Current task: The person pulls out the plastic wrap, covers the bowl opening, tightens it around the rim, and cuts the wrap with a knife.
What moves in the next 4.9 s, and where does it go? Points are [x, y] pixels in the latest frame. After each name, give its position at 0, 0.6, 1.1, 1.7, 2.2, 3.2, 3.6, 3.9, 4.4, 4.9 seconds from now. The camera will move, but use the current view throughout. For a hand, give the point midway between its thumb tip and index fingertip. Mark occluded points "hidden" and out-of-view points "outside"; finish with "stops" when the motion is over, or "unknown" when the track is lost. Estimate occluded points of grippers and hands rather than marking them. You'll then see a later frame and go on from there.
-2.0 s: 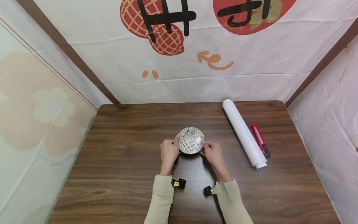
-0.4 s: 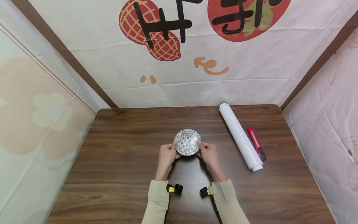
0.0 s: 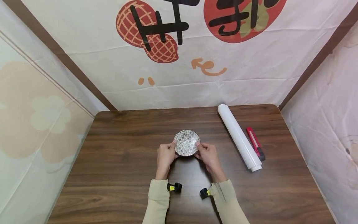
left hand: [170, 144] [169, 143] [168, 144] [168, 143] [167, 143] [167, 140] [169, 140] [169, 139] [169, 134] [169, 134]

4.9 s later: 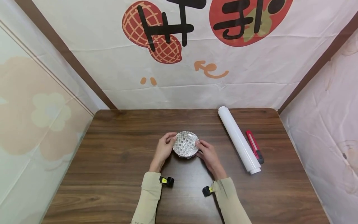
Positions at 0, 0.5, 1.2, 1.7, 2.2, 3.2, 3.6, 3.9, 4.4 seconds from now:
left hand: [170, 134] [171, 135] [171, 135] [162, 148] [167, 145] [166, 141] [166, 141] [160, 146] [166, 145]

